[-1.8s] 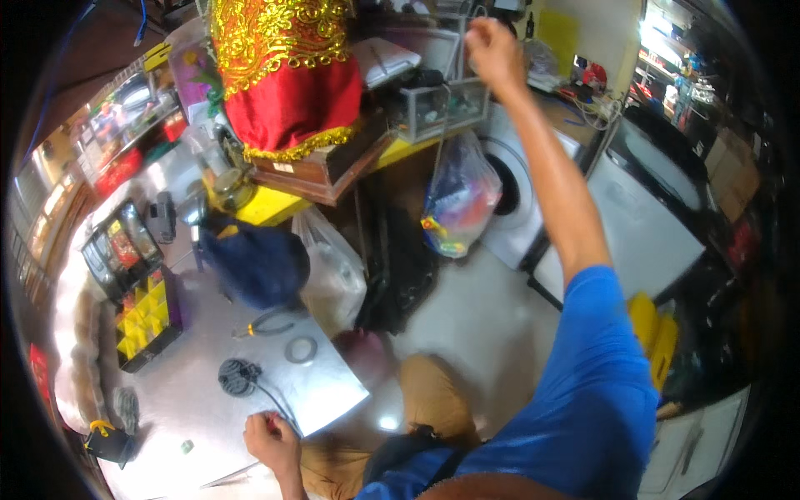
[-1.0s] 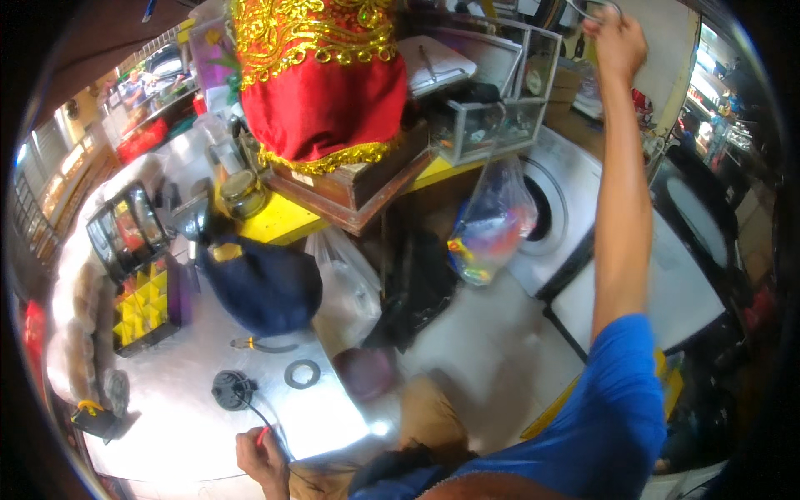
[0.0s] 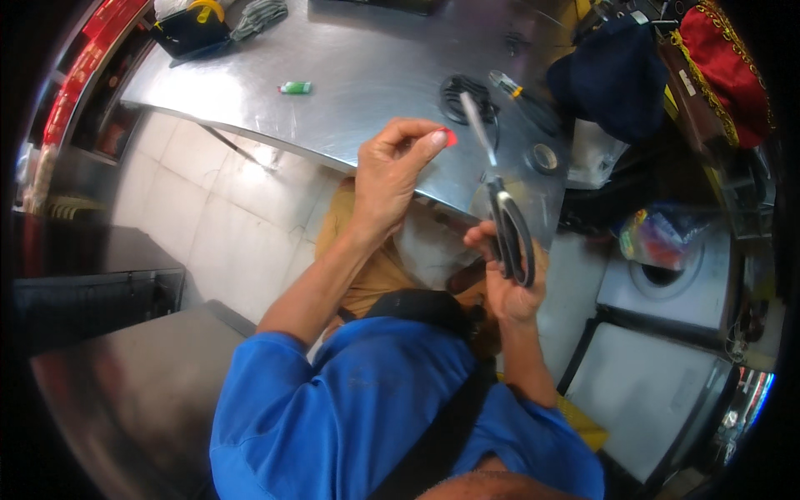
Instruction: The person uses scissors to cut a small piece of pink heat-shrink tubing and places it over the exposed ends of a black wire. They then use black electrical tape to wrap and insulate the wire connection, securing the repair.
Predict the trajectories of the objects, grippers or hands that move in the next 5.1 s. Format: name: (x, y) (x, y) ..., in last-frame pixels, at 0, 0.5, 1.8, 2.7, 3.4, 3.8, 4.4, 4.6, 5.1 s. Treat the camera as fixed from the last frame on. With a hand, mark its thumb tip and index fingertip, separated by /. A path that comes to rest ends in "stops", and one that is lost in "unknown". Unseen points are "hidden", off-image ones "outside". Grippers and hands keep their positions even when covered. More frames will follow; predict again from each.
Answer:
scissors with black and white handles: (498, 194) (513, 223) (497, 262) (498, 260) (494, 261) (487, 263) (478, 257) stops
pink heat-shrink tubing piece: (449, 137) (459, 152) (474, 148) (484, 160) (481, 176) (472, 180) (471, 180) (466, 182) (470, 176)
left hand: (441, 137)/(439, 129) (453, 153)/(461, 146) (463, 147)/(476, 152) (475, 158)/(482, 166) (467, 166)/(486, 163) (459, 175)/(481, 177) (460, 173)/(475, 183) stops
right hand: (535, 259)/(505, 257) (471, 278)/(489, 209) (471, 313)/(479, 254) (472, 302)/(481, 250) (469, 300)/(476, 246) (470, 308)/(469, 254) (473, 302)/(463, 249) (483, 302)/(457, 255) (480, 299)/(459, 250)

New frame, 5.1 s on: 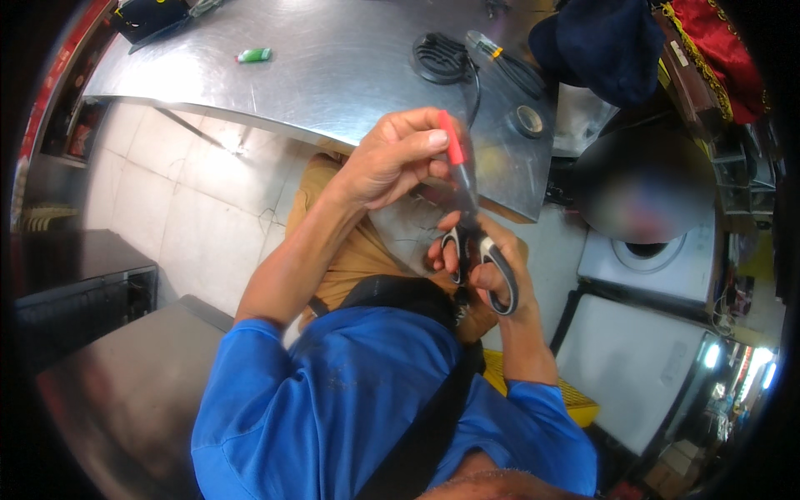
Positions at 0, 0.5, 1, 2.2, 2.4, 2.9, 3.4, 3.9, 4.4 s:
scissors with black and white handles: (470, 222) (472, 220) (475, 220) (521, 173) (513, 150) stops
pink heat-shrink tubing piece: (451, 137) (451, 136) (452, 138) (403, 90) (397, 91) (447, 146) (449, 133) (495, 159) (495, 155)
pink heat-shrink tubing piece: hidden hidden hidden hidden hidden hidden (436, 113) (388, 83) (388, 83)
left hand: (441, 128)/(454, 144) (442, 128)/(457, 144) (446, 132)/(456, 145) (402, 88)/(397, 98) (399, 88)/(388, 89) (446, 139)/(438, 132) (422, 118)/(418, 112) (421, 137)/(413, 118) (464, 171)/(454, 160)
right hand: (469, 276)/(441, 222) (478, 275)/(446, 218) (483, 272)/(451, 220) (519, 200)/(538, 177) (515, 176)/(533, 147) (456, 127)/(455, 122) (455, 120)/(459, 102) (499, 161)/(500, 145) (493, 163)/(492, 160)

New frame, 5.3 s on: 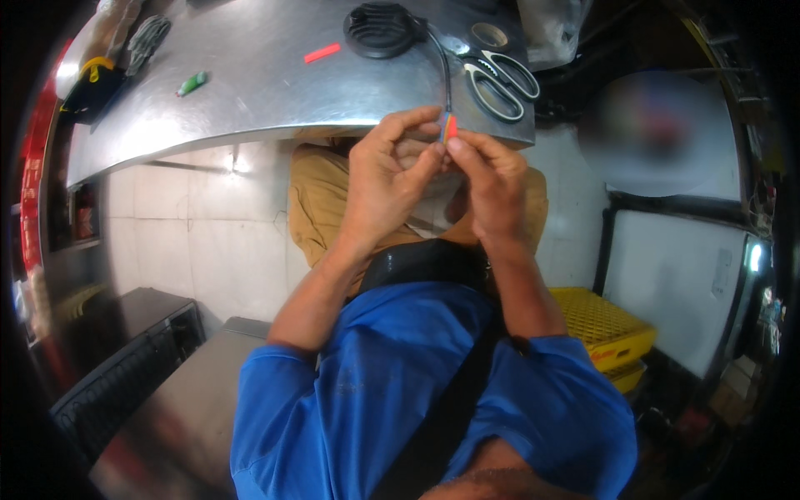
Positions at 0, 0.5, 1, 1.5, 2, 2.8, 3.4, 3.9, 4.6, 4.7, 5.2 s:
pink heat-shrink tubing piece: (451, 129) (449, 130) (447, 138) (445, 133) (441, 128) (433, 130) (427, 133) (420, 132) (425, 142) (426, 143) (416, 133)
left hand: (439, 147)/(435, 111) (434, 146)/(420, 103) (426, 144)/(411, 97) (427, 142)/(413, 97) (423, 142)/(416, 104) (423, 154)/(427, 122) (425, 158)/(425, 125) (414, 150)/(414, 129) (416, 139)/(425, 134) (419, 139)/(425, 135) (414, 134)/(416, 129)
right hand: (452, 141)/(441, 131) (448, 145)/(439, 137) (447, 148)/(435, 142) (446, 143)/(436, 138) (443, 142)/(429, 133) (436, 141)/(428, 131) (436, 139)/(425, 132) (428, 142)/(419, 134) (428, 146)/(420, 140) (429, 147)/(421, 140) (424, 140)/(424, 134)

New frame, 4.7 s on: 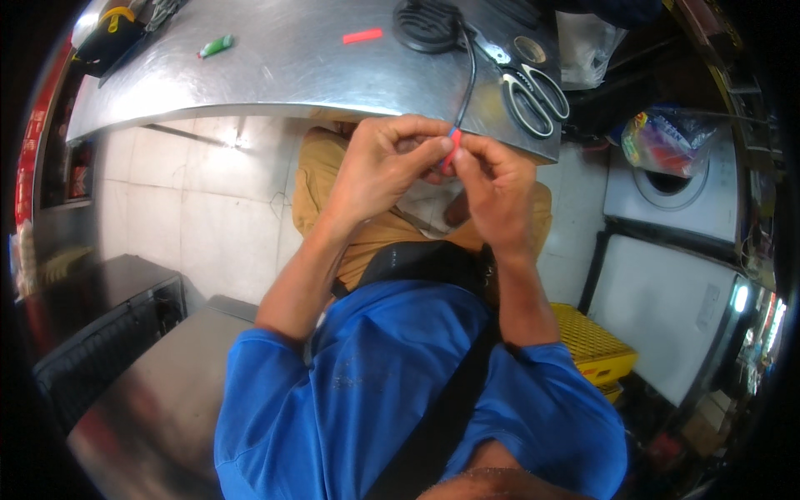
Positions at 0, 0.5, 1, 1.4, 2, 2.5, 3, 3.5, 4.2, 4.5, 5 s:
pink heat-shrink tubing piece: (454, 145) (446, 133) (451, 130) (450, 133) (440, 135) (437, 139) (435, 134) (431, 128) (424, 119) (394, 119) (386, 103)
left hand: (448, 140)/(453, 136) (444, 133)/(445, 129) (450, 139)/(446, 124) (445, 142)/(443, 128) (440, 141)/(433, 127) (436, 138)/(431, 125) (436, 136)/(429, 122) (429, 132)/(430, 128) (416, 125)/(413, 119) (399, 118)/(391, 108) (391, 107)/(385, 93)
right hand: (456, 149)/(449, 141) (454, 142)/(453, 135) (454, 127)/(450, 125) (450, 130)/(449, 128) (443, 126)/(439, 125) (442, 128)/(441, 126) (441, 122)/(442, 122) (438, 119)/(436, 119) (426, 121)/(425, 113) (423, 107)/(418, 79) (416, 105)/(416, 93)

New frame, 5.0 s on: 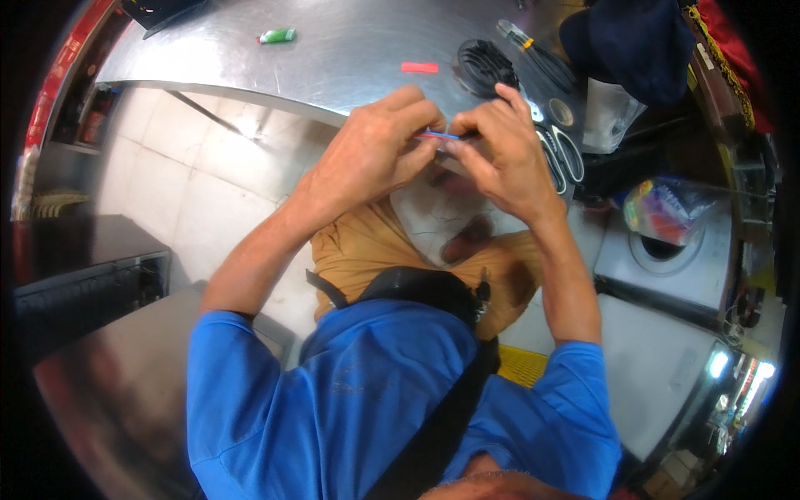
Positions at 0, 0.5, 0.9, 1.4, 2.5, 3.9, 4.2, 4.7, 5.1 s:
coiled black cable: (488, 69) (492, 67) (491, 66) (491, 64) (505, 116) stops
roll of black electrical tape: (560, 112) (560, 112) (560, 112) (560, 112) (558, 113) (489, 229) (478, 218) (457, 229) (441, 221)
left hand: (433, 140)/(431, 126) (436, 139)/(428, 121) (438, 131)/(426, 121) (442, 134)/(434, 118) (423, 24)/(420, 1) (484, 260)/(487, 192) (468, 257)/(470, 185) (452, 251)/(455, 199) (439, 246)/(437, 191)
right hand: (455, 144)/(458, 133) (459, 138)/(457, 127) (457, 134)/(456, 127) (460, 132)/(456, 119) (558, 116)/(569, 110) (492, 257)/(486, 239) (476, 248)/(470, 229) (463, 245)/(454, 226) (444, 245)/(439, 225)

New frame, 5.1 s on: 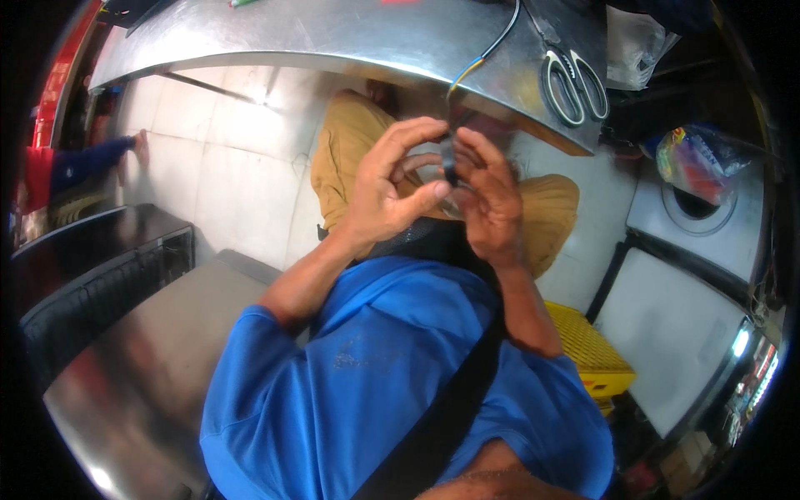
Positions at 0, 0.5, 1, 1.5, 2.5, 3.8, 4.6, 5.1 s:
left hand: (447, 188)/(439, 126) (428, 167)/(429, 121) (431, 170)/(424, 126) (431, 179)/(434, 131) (440, 185)/(452, 137) (448, 180)/(461, 132) (452, 177)/(467, 130) (458, 180)/(471, 130)
right hand: (453, 187)/(446, 165) (443, 181)/(436, 161) (441, 174)/(436, 156) (449, 171)/(450, 159) (459, 173)/(467, 167) (466, 179)/(475, 165) (470, 177)/(478, 164) (476, 177)/(481, 164)

